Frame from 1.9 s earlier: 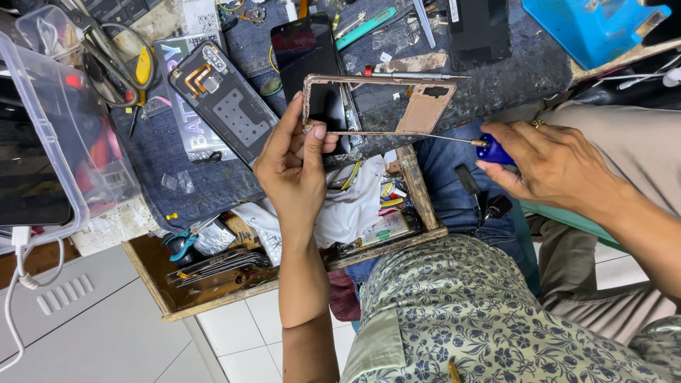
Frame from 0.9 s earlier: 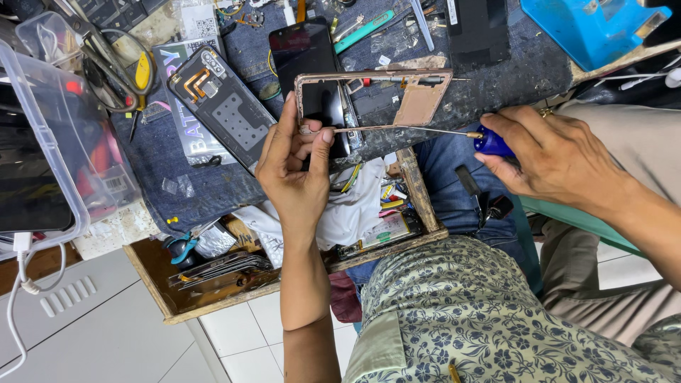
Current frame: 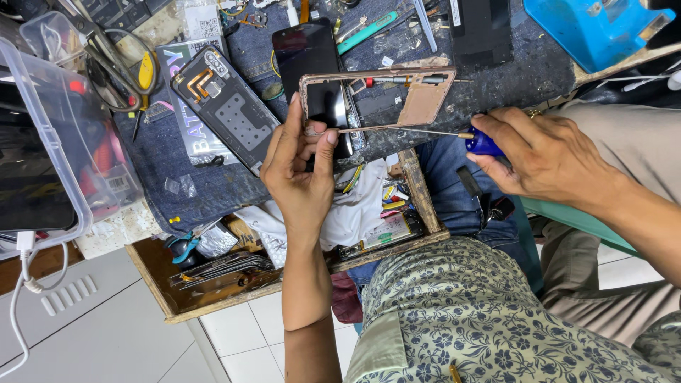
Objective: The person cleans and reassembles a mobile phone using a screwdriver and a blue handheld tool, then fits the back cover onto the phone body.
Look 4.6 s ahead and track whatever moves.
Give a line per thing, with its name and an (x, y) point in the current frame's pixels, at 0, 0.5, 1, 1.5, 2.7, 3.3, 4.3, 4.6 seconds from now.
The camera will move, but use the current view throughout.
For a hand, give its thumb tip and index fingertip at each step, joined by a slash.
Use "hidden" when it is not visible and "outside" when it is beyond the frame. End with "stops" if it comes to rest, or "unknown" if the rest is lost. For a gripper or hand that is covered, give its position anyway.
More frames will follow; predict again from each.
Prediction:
rose-gold phone frame: (376, 101) (375, 100) (376, 101) (374, 101) (378, 99) (384, 103) (389, 91) (385, 94)
blue rotary tool with metal shaft: (486, 143) (476, 142) (463, 143) (480, 143) (444, 143) (436, 144) (500, 158) (512, 147)
left hand: (332, 131)/(298, 97) (330, 132)/(297, 97) (330, 134)/(297, 99) (329, 133)/(296, 98) (309, 135)/(299, 99) (313, 137)/(304, 100) (321, 142)/(301, 103) (319, 143)/(302, 104)
right hand: (475, 161)/(481, 119) (465, 160)/(470, 120) (453, 162)/(455, 119) (471, 162)/(473, 120) (434, 161)/(434, 120) (427, 162)/(425, 121) (491, 155)/(494, 117) (489, 144)/(506, 102)

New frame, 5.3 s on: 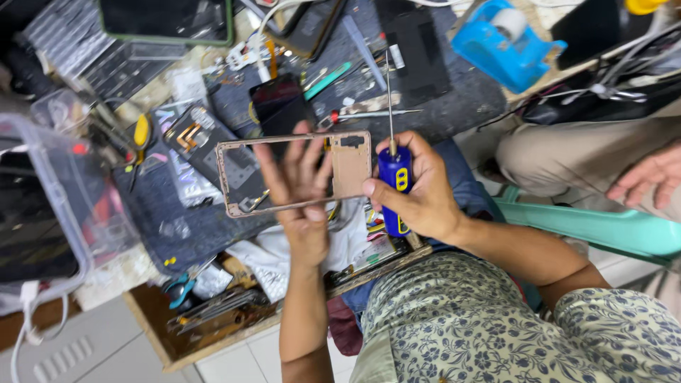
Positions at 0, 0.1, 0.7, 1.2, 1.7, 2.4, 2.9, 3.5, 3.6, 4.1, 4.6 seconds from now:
rose-gold phone frame: (296, 172) (273, 192) (205, 191) (209, 198) (211, 199) (204, 201) (206, 201) (214, 197) (214, 197) (214, 198) (227, 198)
blue rotary tool with metal shaft: (395, 186) (371, 203) (379, 239) (381, 233) (380, 241) (371, 252) (364, 260) (361, 259) (360, 259) (370, 250) (370, 231)
left hand: (315, 212)/(258, 145) (305, 216)/(256, 144) (178, 250)/(232, 153) (195, 259)/(243, 160) (198, 258)/(243, 159) (181, 267)/(233, 163) (179, 263)/(232, 162) (184, 258)/(242, 159) (184, 257)/(242, 159) (184, 254)/(243, 161) (201, 256)/(264, 162)
right hand: (367, 185)/(380, 153) (344, 207)/(355, 176) (369, 254)/(359, 217) (368, 246)/(363, 212) (370, 255)/(366, 219) (362, 269)/(352, 231) (356, 275)/(343, 238) (354, 274)/(342, 240) (353, 275)/(341, 241) (360, 266)/(345, 229) (356, 246)/(347, 210)

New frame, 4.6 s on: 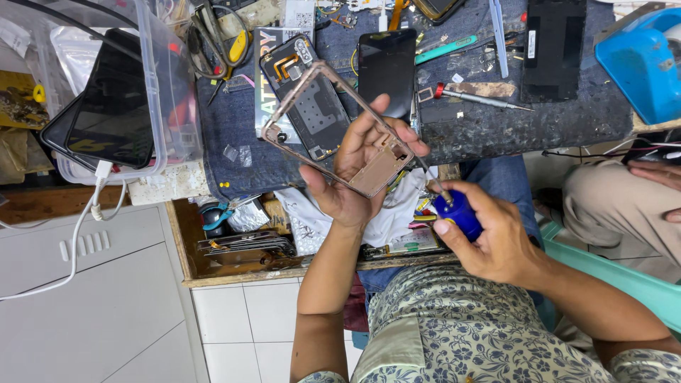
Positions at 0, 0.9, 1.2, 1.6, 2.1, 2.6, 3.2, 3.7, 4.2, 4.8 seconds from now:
rose-gold phone frame: (338, 130) (398, 145) (407, 138) (385, 136) (441, 159) (415, 117) (351, 105) (358, 121) (364, 121) (372, 124)
blue rotary tool with metal shaft: (456, 214) (481, 142) (475, 148) (517, 146) (554, 132) (524, 155) (455, 238) (465, 217) (463, 220) (472, 214)
left hand: (297, 176)/(384, 108) (367, 188)/(433, 123) (390, 198)/(430, 117) (337, 161)/(438, 125) (372, 157)/(477, 166) (394, 209)/(363, 103) (293, 138)/(393, 88) (299, 145)/(400, 112) (311, 139)/(409, 111) (314, 138)/(413, 112)
right hand: (436, 223)/(440, 185) (440, 139)/(467, 111) (441, 140)/(477, 115) (476, 146)/(499, 126) (505, 121)/(527, 100) (499, 130)/(522, 107) (436, 251)/(438, 206) (454, 233)/(456, 194) (453, 236)/(456, 198) (464, 229)/(463, 194)

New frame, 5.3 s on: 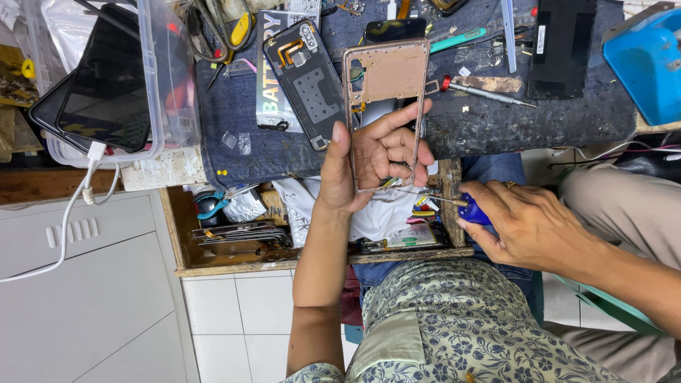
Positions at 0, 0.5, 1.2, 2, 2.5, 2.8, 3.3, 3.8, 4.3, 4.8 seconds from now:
blue rotary tool with metal shaft: (475, 211) (476, 208) (474, 208) (469, 211) (463, 212) (461, 216) (456, 217) stops
right hand: (466, 226)/(468, 190) (468, 226)/(469, 191) (468, 224)/(467, 186) (463, 227)/(464, 187) (455, 228)/(455, 189) (453, 234)/(449, 194) (446, 234)/(446, 196) stops

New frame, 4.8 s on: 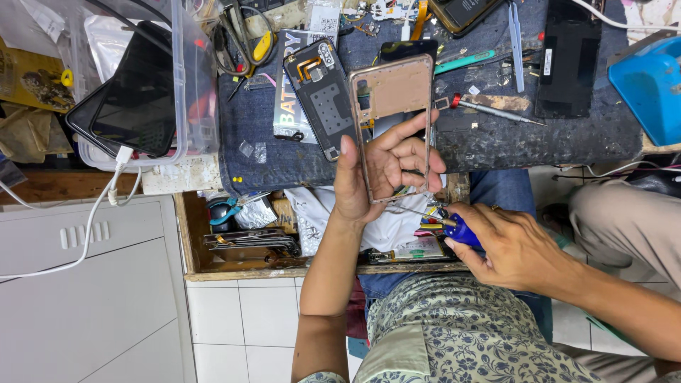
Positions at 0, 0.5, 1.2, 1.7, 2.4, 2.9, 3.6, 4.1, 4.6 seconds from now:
rose-gold phone frame: (395, 129) (358, 118) (359, 124) (359, 124) (365, 125) (361, 124) (346, 118) (361, 117) (379, 125)
blue rotary tool with metal shaft: (463, 232) (488, 238) (477, 237) (477, 235) (478, 238) (481, 236) (453, 210) stops
left hand: (337, 140)/(433, 121) (304, 140)/(399, 102) (319, 166)/(393, 103) (317, 166)/(393, 103) (323, 167)/(400, 104) (317, 162)/(395, 103) (301, 156)/(378, 96) (316, 148)/(394, 97) (328, 155)/(417, 105)
right hand: (451, 247)/(452, 210) (468, 251)/(466, 208) (460, 247)/(463, 210) (459, 246)/(462, 209) (459, 247)/(462, 210) (460, 247)/(461, 209) (466, 190)/(477, 175) (497, 146)/(483, 131) (494, 141)/(472, 132)

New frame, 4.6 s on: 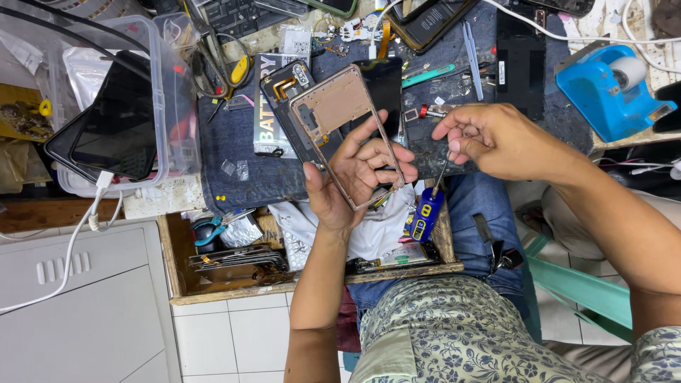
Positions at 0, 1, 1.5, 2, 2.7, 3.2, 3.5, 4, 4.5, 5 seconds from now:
rose-gold phone frame: (348, 136) (380, 155) (378, 153) (395, 157) (371, 149) (369, 150) (376, 151) (373, 153) (382, 152) (416, 154)
left hand: (301, 167)/(383, 116) (317, 173)/(419, 146) (309, 161)/(422, 144) (338, 176)/(433, 150) (310, 168)/(413, 140) (310, 168)/(412, 140) (315, 163)/(417, 143) (304, 158)/(418, 147) (323, 163)/(421, 145) (384, 175)/(435, 149)
right hand: (459, 144)/(438, 138) (459, 138)/(437, 137) (435, 130)/(442, 121) (440, 132)/(464, 128) (463, 137)/(461, 130) (435, 160)/(440, 152) (435, 160)/(436, 158) (438, 155)/(448, 152) (440, 154)/(448, 149) (445, 149)/(454, 143)

